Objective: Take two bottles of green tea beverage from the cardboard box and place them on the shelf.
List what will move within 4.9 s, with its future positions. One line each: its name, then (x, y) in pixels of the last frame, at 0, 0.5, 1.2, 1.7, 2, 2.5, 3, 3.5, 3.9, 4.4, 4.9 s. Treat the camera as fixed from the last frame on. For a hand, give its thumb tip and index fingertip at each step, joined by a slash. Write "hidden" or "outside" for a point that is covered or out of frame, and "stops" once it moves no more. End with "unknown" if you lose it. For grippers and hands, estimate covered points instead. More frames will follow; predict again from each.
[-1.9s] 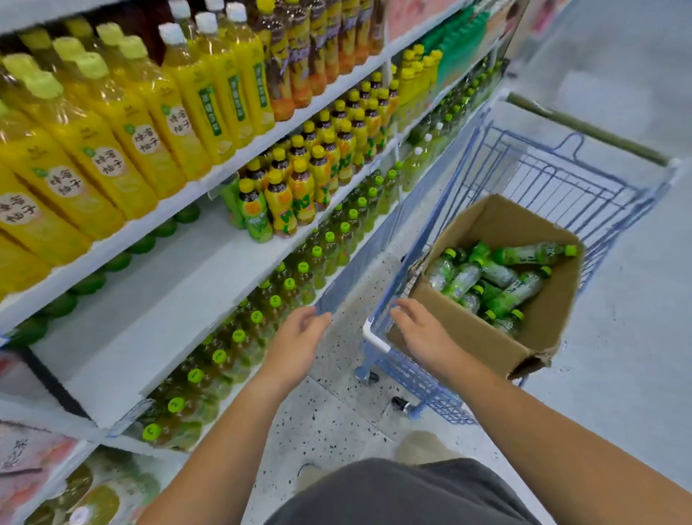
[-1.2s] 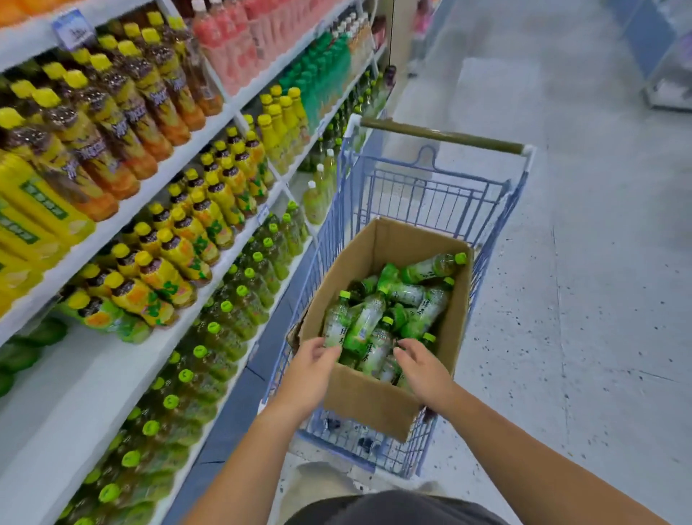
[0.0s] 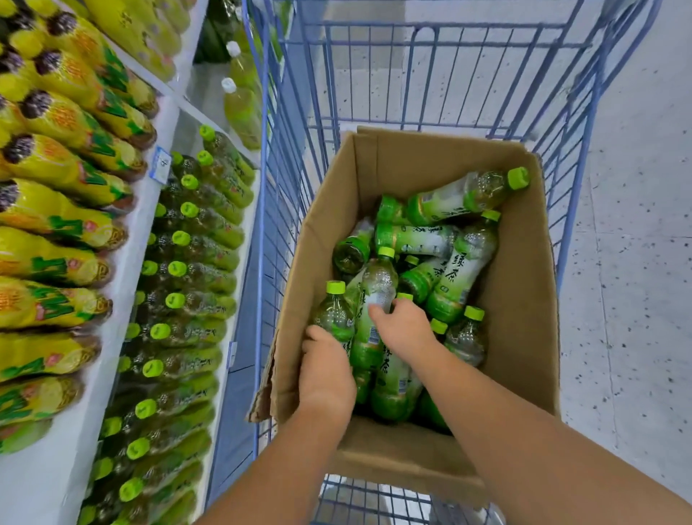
green tea bottle: (335, 325) (340, 329) (362, 352) (371, 377) (299, 447) outside hidden hidden outside outside outside
green tea bottle: (374, 305) (373, 310) (443, 358) (498, 399) (483, 473) outside hidden outside outside outside outside
left hand: (348, 363)/(314, 335) (347, 368)/(316, 329) (379, 375)/(354, 345) (415, 415)/(387, 357) (355, 463)/(325, 394) outside outside outside outside outside outside
right hand: (371, 301)/(380, 319) (359, 307)/(377, 314) (431, 350)/(436, 340) (459, 381)/(466, 355) (416, 451)/(440, 391) outside outside outside outside outside outside

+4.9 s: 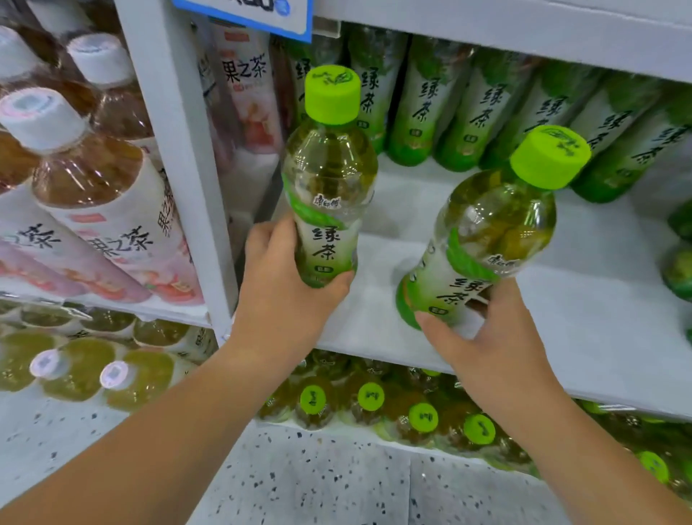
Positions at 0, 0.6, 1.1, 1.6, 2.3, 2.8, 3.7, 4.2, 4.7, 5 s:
green tea bottle: (328, 193) (310, 127) (306, 109) (304, 108) (303, 108) (298, 123) stops
green tea bottle: (479, 238) (407, 141) (378, 118) (370, 117) (370, 114) (370, 124) (362, 141) stops
left hand: (354, 276)/(322, 222) (323, 193)/(296, 159) (322, 167)/(294, 156) (322, 161)/(299, 153) (319, 165)/(296, 152) (329, 196)/(303, 181) (297, 360)/(297, 336) unknown
right hand: (411, 313)/(450, 266) (371, 213)/(398, 187) (354, 179)/(373, 157) (348, 190)/(370, 157) (349, 188)/(369, 160) (359, 185)/(370, 159) (424, 345)/(423, 330) unknown

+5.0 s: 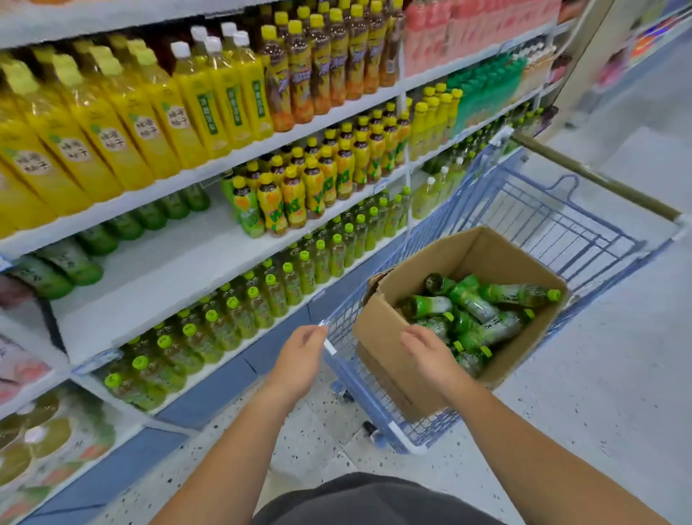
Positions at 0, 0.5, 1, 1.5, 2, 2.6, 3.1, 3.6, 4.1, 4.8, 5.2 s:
green tea bottle with red mark: (425, 306) (425, 306) (425, 306) (436, 306) (429, 309) (415, 321) (422, 311) (430, 280) (427, 252) (261, 269) (120, 297)
green tea bottle: hidden (433, 327) (433, 327) (425, 338) (431, 336) (440, 337) (453, 326) (470, 308) (491, 271) (345, 254) (207, 259)
left hand: (323, 322)/(327, 326) (433, 281)/(428, 287) (436, 289)/(428, 288) (433, 314)/(431, 299) (431, 315)/(427, 299) (433, 323)/(416, 323) (435, 313)/(424, 315) (440, 288)/(434, 280) (437, 263)/(429, 249) (285, 273)/(261, 257) (142, 296)/(111, 284)
right hand: (404, 330)/(403, 327) (482, 320)/(483, 323) (456, 328)/(457, 339) (413, 331)/(428, 345) (421, 334)/(427, 340) (437, 328)/(434, 338) (442, 323)/(448, 327) (457, 307)/(467, 312) (473, 273)/(488, 271) (329, 260)/(342, 249) (184, 271)/(204, 256)

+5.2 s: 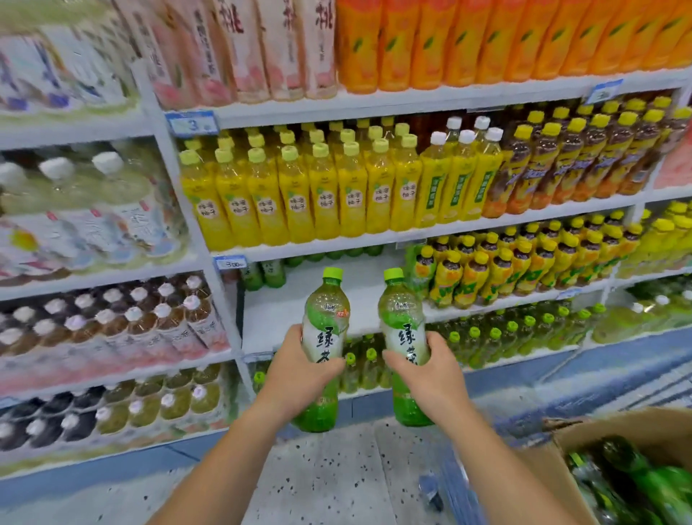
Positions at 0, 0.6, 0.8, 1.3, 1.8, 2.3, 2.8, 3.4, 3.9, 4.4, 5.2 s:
green tea bottle with red mark: (323, 349) (285, 308) (286, 303) (290, 293) (290, 295) (293, 268) (293, 256) (292, 254) (292, 252) (292, 257) (294, 267)
green tea bottle: (405, 346) (332, 302) (330, 299) (320, 291) (321, 292) (319, 263) (314, 254) (315, 250) (315, 250) (314, 254) (314, 264)
left hand: (343, 360)/(323, 337) (301, 319)/(287, 306) (301, 313)/(288, 296) (302, 302)/(291, 284) (305, 314)/(292, 301) (303, 285)/(288, 279) (302, 272)/(287, 268) (299, 270)/(291, 271) (302, 269)/(290, 270) (302, 274)/(290, 273) (307, 302)/(298, 291)
right hand: (385, 352)/(404, 342) (323, 312)/(338, 299) (322, 308)/(334, 296) (311, 295)/(322, 282) (317, 309)/(321, 297) (315, 281)/(321, 268) (311, 271)/(318, 262) (314, 271)/(318, 256) (315, 271)/(318, 256) (314, 274)/(315, 262) (323, 291)/(324, 284)

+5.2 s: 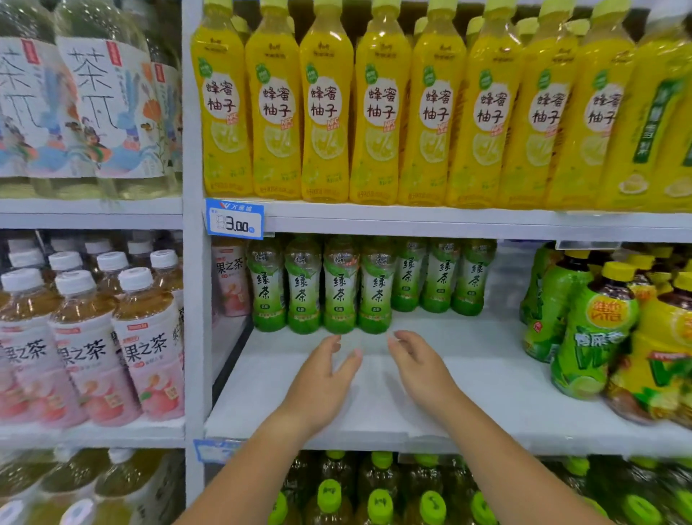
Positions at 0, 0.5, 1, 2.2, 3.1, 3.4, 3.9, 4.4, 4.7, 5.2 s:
left hand: (358, 350)/(343, 334) (371, 391)/(358, 386) outside unknown
right hand: (391, 338)/(392, 331) (454, 395)/(447, 388) outside unknown

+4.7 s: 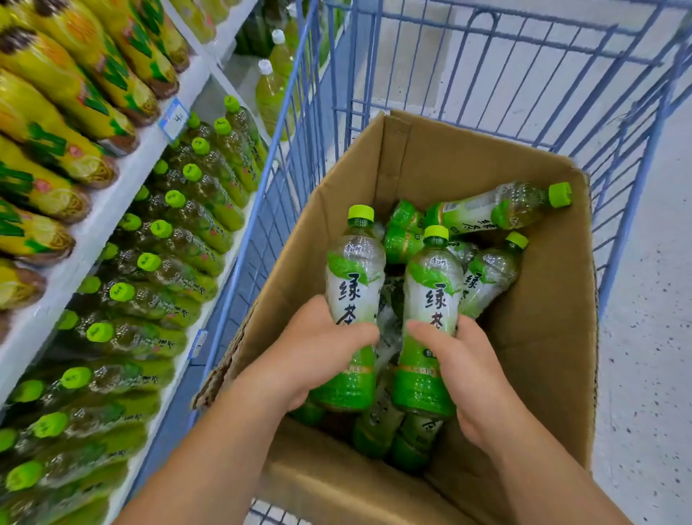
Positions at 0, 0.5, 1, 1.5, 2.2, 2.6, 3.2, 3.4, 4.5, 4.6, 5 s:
green tea bottle: (351, 308) (232, 346) outside outside outside outside outside outside outside outside outside
green tea bottle: (429, 322) (397, 334) outside outside outside outside outside outside outside outside outside
left hand: (370, 336)/(367, 334) (288, 374)/(262, 345) outside outside outside outside outside outside outside outside outside
right hand: (405, 323)/(410, 312) (368, 355)/(374, 337) outside outside outside outside outside outside outside outside outside

